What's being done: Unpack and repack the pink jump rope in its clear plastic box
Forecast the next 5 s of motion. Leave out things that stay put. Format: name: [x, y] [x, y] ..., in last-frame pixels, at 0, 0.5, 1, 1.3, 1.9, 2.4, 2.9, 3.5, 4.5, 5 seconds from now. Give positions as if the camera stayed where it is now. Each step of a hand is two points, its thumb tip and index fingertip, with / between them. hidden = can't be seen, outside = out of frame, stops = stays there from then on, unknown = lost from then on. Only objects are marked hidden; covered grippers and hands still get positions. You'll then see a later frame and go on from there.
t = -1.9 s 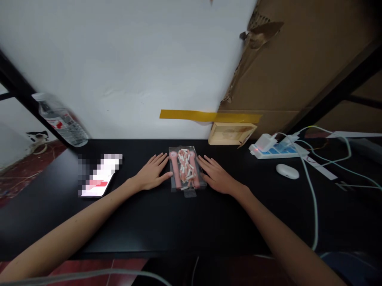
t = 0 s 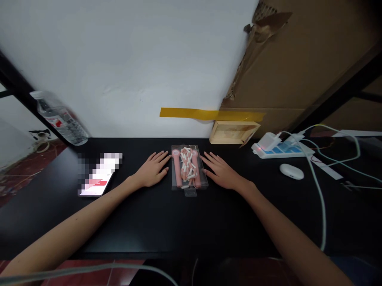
clear plastic box: [188, 168] [188, 168] [185, 167] [184, 165] [175, 163] [175, 164] [175, 163] [177, 165] [173, 161] [177, 164]
pink and white jump rope: [187, 167] [187, 167] [185, 166] [184, 165] [180, 163] [180, 163] [182, 163] [184, 164] [193, 162] [197, 166]
left hand: [168, 168]/[171, 156] [167, 166]/[170, 157] [173, 179]/[174, 156] [166, 162]/[172, 156] [181, 178]/[178, 152] [180, 177]/[178, 152] unknown
right hand: [202, 171]/[199, 156] [203, 170]/[200, 152] [202, 167]/[197, 153] [204, 165]/[201, 151] [206, 164]/[202, 155] [198, 182]/[197, 159] [204, 170]/[199, 159] [198, 168]/[193, 163] [213, 165]/[210, 155] [207, 177]/[200, 158]

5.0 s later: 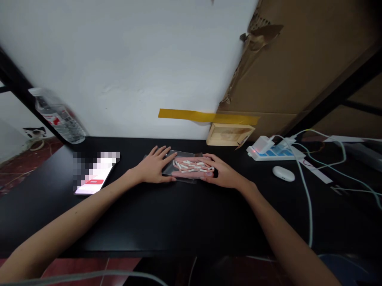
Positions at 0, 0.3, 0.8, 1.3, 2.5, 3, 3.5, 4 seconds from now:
clear plastic box: [174, 164] [172, 164] [166, 160] [170, 155] [172, 145] stops
pink and white jump rope: [193, 167] [194, 167] [205, 163] [206, 162] [193, 170] [193, 166] [180, 161] [186, 166]
left hand: [175, 180]/[177, 153] [177, 180]/[177, 153] [173, 174]/[171, 149] [171, 166]/[169, 147] [184, 182]/[186, 162] [184, 172]/[189, 161] [190, 169]/[192, 167] [184, 162]/[199, 170]
right hand: [203, 178]/[197, 159] [203, 178]/[196, 160] [211, 174]/[207, 152] [206, 173]/[203, 154] [198, 181]/[192, 160] [195, 176]/[197, 152] [188, 134]/[168, 139] [188, 141]/[173, 141]

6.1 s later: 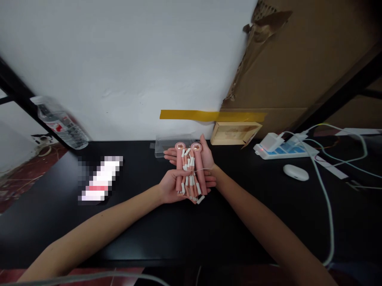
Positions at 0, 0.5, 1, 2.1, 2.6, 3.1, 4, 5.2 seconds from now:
clear plastic box: [174, 147] [174, 147] [174, 147] [174, 147] [174, 147] [174, 147] [174, 147] [169, 154]
pink and white jump rope: [190, 171] [190, 171] [189, 171] [189, 170] [183, 172] [185, 172] [186, 172] [205, 170]
left hand: [192, 172]/[211, 173] [191, 172]/[211, 175] [189, 171]/[210, 174] [192, 182]/[186, 162] [182, 185]/[183, 163] [184, 184]/[185, 163] [182, 179]/[183, 161] [166, 163]/[161, 146]
right hand: [200, 133]/[169, 148] [200, 134]/[169, 147] [201, 133]/[170, 145] [194, 179]/[190, 159] [188, 181]/[186, 158] [188, 183]/[187, 159] [187, 185]/[183, 163] [208, 184]/[203, 160]

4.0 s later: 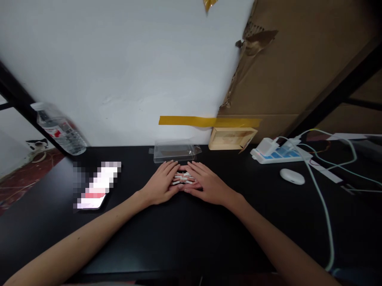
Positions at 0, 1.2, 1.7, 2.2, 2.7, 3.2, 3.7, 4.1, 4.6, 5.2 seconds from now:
clear plastic box: [174, 152] [168, 160] [166, 168] [165, 171] [166, 172] [167, 169] [166, 170] [166, 169] [167, 171] [169, 174]
pink and white jump rope: [184, 177] [204, 175] [205, 176] [205, 177] [200, 172] [192, 172] [193, 172] [188, 171] [184, 171] [184, 175]
left hand: [181, 185]/[182, 166] [165, 168]/[159, 151] [158, 181]/[163, 156] [166, 187]/[171, 158] [171, 189]/[174, 159] [176, 186]/[175, 158] [176, 185]/[173, 157] [175, 185]/[172, 157] [176, 188]/[174, 159] [178, 190]/[178, 161]
right hand: [186, 191]/[182, 169] [207, 190]/[202, 165] [213, 189]/[203, 165] [212, 189]/[203, 165] [203, 183]/[199, 162] [200, 172]/[194, 161] [209, 184]/[203, 159] [205, 184]/[201, 158] [200, 182]/[196, 160] [205, 183]/[200, 160]

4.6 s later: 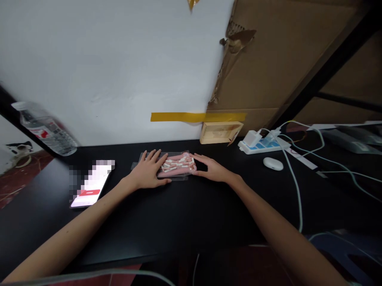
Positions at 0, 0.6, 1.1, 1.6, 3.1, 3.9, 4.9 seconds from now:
pink and white jump rope: [177, 165] [177, 169] [177, 170] [172, 170] [168, 167] stops
right hand: [192, 174]/[188, 154] [196, 175]/[191, 153] [197, 180]/[191, 156] [185, 182]/[182, 159] [188, 175]/[187, 159] [187, 175]/[183, 159] [182, 178]/[182, 158]

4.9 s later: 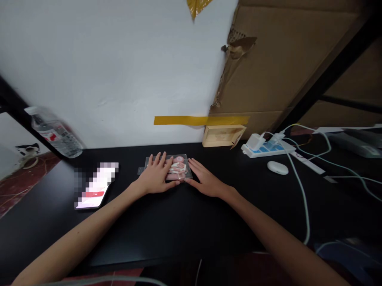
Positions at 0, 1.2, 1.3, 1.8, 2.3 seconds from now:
clear plastic box: [167, 168] [180, 169] stops
left hand: [180, 183]/[173, 158] [167, 178]/[166, 160] [167, 178]/[165, 160] [164, 177]/[166, 162] [165, 182]/[167, 162]
right hand: [185, 181]/[185, 161] [195, 173]/[190, 159] [195, 174]/[189, 160] stops

